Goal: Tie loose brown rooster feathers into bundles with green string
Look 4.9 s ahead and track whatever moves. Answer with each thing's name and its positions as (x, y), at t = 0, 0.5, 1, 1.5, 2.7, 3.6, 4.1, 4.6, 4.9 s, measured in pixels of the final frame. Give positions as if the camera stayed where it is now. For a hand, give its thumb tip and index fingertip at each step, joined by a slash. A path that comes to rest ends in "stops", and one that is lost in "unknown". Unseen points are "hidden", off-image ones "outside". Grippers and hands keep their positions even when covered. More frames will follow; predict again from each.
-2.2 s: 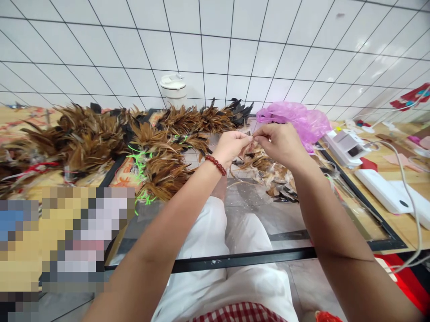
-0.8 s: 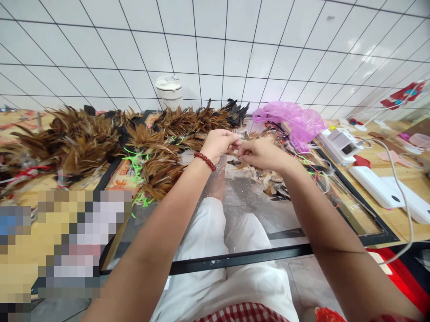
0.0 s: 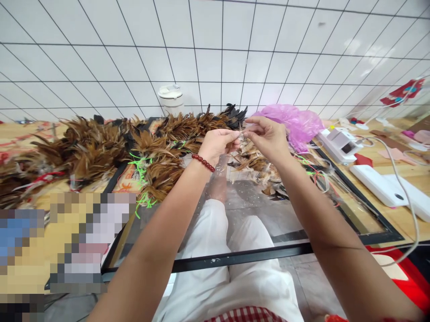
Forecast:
small bunch of brown feathers: (236, 141) (240, 141) (230, 141) (232, 138) (222, 133) (238, 141) (232, 140) (228, 142) (225, 141)
left hand: (244, 131)/(239, 136) (251, 134)/(245, 140) (239, 130)/(235, 134) (240, 129)/(237, 132) (229, 117)/(226, 124) (249, 130)/(244, 137) (242, 125)/(237, 132) (237, 129)/(233, 135) (234, 128)/(230, 135)
right hand: (247, 134)/(243, 121) (249, 132)/(243, 134) (239, 177)/(232, 181) (238, 137)/(242, 128) (241, 147)/(237, 147) (244, 127)/(243, 129) (246, 157)/(244, 157) (241, 137)/(245, 140) (245, 151)/(240, 151)

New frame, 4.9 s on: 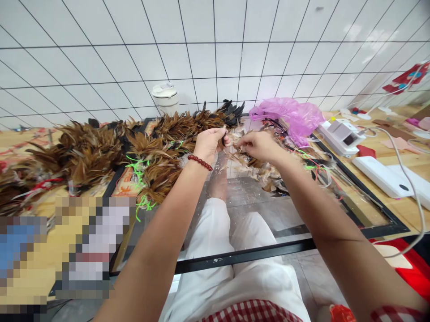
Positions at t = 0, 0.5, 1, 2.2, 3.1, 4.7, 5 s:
small bunch of brown feathers: (222, 140) (222, 139) (227, 140) (228, 139) (229, 138) (239, 140) (237, 140)
left hand: (231, 125)/(227, 133) (230, 125)/(227, 132) (231, 128)/(229, 131) (235, 129)/(231, 133) (235, 127)/(233, 132) (248, 130)/(248, 131) (244, 135)/(244, 138)
right hand: (243, 148)/(238, 148) (238, 152)/(235, 153) (236, 130)/(242, 130) (239, 138)/(244, 140) (238, 128)/(242, 134) (240, 129)/(246, 132) (241, 123)/(246, 130)

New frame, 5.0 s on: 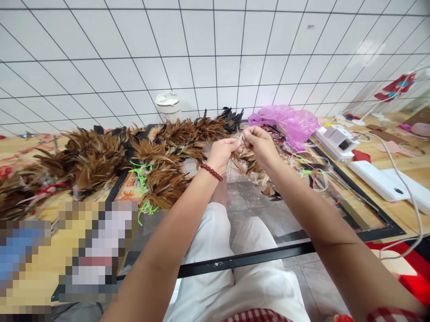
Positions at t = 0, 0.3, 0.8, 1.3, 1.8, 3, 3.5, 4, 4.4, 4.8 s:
small bunch of brown feathers: (237, 147) (236, 148) (230, 145) (222, 138) (217, 134) (228, 147) (229, 147) (233, 144) (229, 143) (222, 141)
left hand: (244, 142)/(244, 145) (242, 144)/(242, 147) (235, 135)/(234, 141) (227, 130)/(227, 135) (221, 126)/(222, 130) (233, 139)/(233, 141) (236, 134)/(234, 137) (241, 137)/(239, 144) (233, 135)/(234, 141) (227, 132)/(227, 140)
right hand: (241, 130)/(245, 137) (237, 137)/(239, 139) (235, 151)/(240, 153) (241, 164)/(239, 165) (234, 164)/(233, 163) (239, 134)/(240, 134) (238, 148)/(230, 149) (238, 136)/(234, 132) (234, 149)/(235, 151) (236, 164)/(237, 167)

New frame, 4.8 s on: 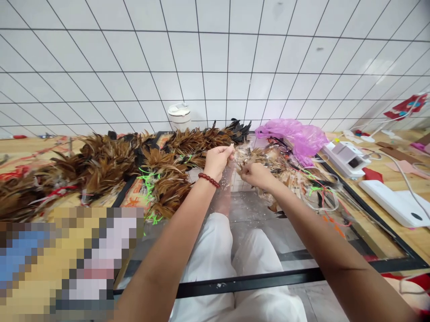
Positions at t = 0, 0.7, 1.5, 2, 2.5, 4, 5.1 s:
small bunch of brown feathers: (230, 153) (235, 161) (242, 156) (244, 158) (236, 157) (242, 162) (227, 150)
left hand: (236, 144)/(235, 152) (239, 147)/(239, 151) (247, 150)/(247, 154) (249, 152)/(249, 158) (244, 147)/(243, 153) (250, 154)/(250, 160) (234, 134)/(232, 142)
right hand: (243, 176)/(243, 178) (241, 164)/(244, 168) (248, 152)/(251, 155) (249, 148)/(247, 147) (245, 163)/(244, 165) (251, 151)/(248, 155) unknown

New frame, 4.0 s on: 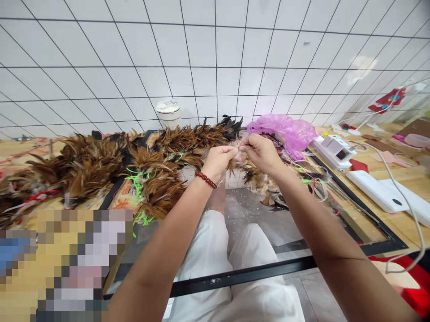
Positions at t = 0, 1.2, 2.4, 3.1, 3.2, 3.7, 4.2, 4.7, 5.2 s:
small bunch of brown feathers: (234, 158) (217, 146) (229, 154) (235, 154) (236, 155) (237, 155) (238, 159) (237, 156) (225, 151)
left hand: (241, 150)/(241, 156) (224, 130)/(222, 138) (233, 149)/(233, 154) (239, 149)/(238, 156) (242, 149)/(239, 156) (245, 146)/(245, 151) (247, 149)/(244, 157) (246, 147)/(240, 159) (228, 143)/(229, 150)

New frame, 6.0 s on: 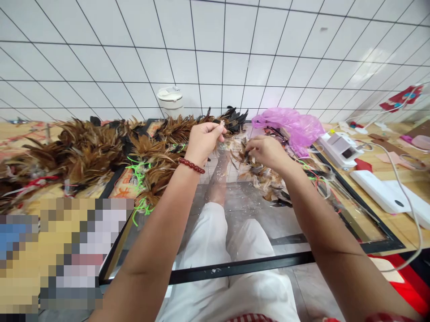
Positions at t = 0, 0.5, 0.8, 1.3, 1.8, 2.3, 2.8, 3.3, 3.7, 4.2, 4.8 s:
small bunch of brown feathers: (221, 133) (220, 129) (219, 129) (223, 136) (227, 142) (236, 144) (235, 146) (238, 146) (236, 147) (236, 148) (240, 144)
left hand: (225, 125)/(226, 133) (224, 123)/(225, 131) (224, 122)/(225, 130) (228, 127)/(228, 132) (232, 131)/(232, 135) (242, 133)/(241, 136) (238, 134)/(238, 138) (242, 135)/(241, 137) (241, 136)/(240, 138) (242, 134)/(240, 139) (245, 137)/(245, 141)
right hand: (253, 151)/(245, 152) (251, 145)/(249, 145) (254, 152)/(246, 151) (246, 143)/(239, 143) (244, 137)/(248, 126) (245, 136)/(252, 130) (237, 141)/(240, 136) (240, 141)/(248, 137) (242, 145)/(241, 139) (241, 146)/(241, 139) (245, 137)/(243, 139)

